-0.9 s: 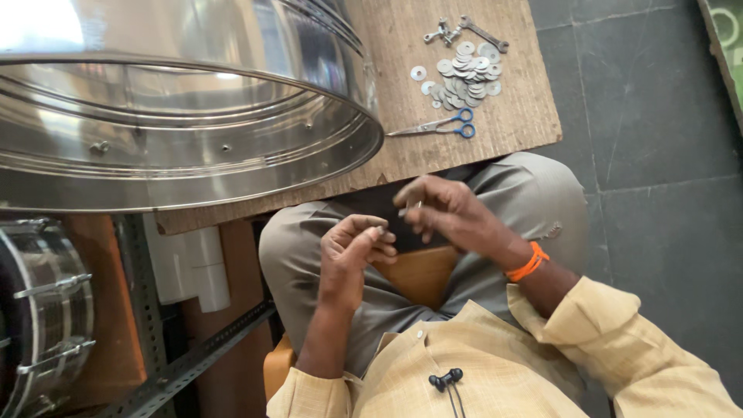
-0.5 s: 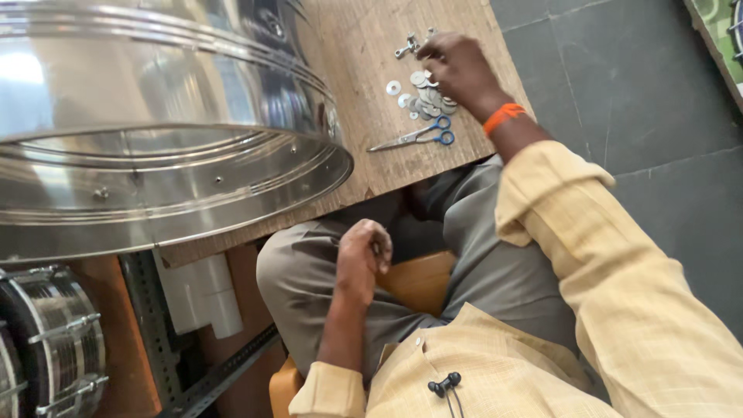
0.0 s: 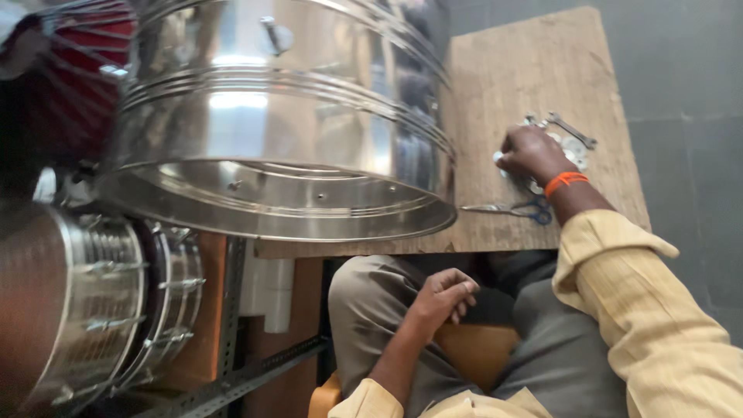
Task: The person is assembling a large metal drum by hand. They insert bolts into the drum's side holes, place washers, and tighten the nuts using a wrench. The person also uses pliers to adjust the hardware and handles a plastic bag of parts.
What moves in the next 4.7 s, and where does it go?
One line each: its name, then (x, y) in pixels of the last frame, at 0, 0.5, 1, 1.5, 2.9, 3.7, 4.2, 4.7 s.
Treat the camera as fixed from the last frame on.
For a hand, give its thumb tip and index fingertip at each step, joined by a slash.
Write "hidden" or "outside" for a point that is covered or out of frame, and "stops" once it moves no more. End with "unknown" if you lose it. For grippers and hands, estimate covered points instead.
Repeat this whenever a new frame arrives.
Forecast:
large steel drum shell: (284, 116) (284, 116) (284, 116) (284, 116) (284, 116) (284, 116) (284, 116) (315, 138)
small metal bolt: hidden hidden (488, 222) (463, 241) (446, 110) (445, 114) (468, 94) (480, 191)
round metal washer: (499, 158) (482, 211) (457, 238) (456, 240) (454, 112) (440, 117) (465, 98) (480, 197)
left hand: (469, 285)/(474, 289) (469, 258)/(466, 251) (449, 238)/(455, 241) (450, 241)/(454, 242) (360, 267)/(353, 246) (381, 247)/(387, 233) (407, 246)/(412, 234) (429, 170)/(399, 151)
right hand: (500, 163)/(506, 152) (497, 216)/(494, 211) (491, 237)/(475, 217) (474, 245)/(472, 242) (459, 109)/(464, 98) (440, 134)/(437, 87) (463, 118)/(465, 93) (490, 193)/(490, 181)

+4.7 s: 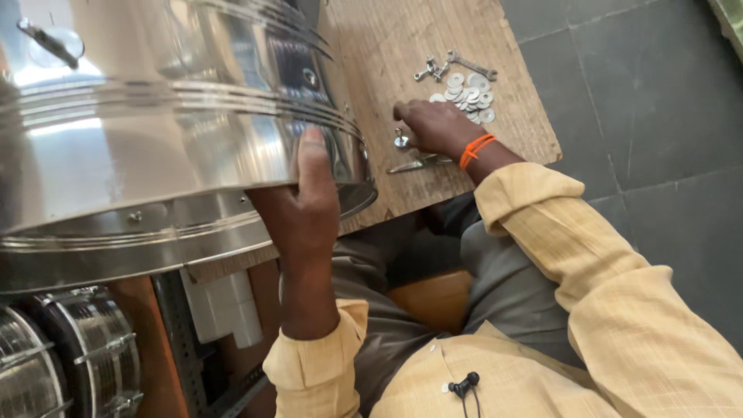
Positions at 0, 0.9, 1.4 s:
large steel drum shell: (174, 134) (157, 101) (154, 107)
blue-handled scissors: (427, 161) (377, 100) (360, 107)
left hand: (312, 134)/(274, 121) (264, 166)/(270, 157) (270, 173)/(259, 140)
right hand: (410, 135)/(406, 122) (409, 112)/(397, 93) (380, 115)/(370, 110)

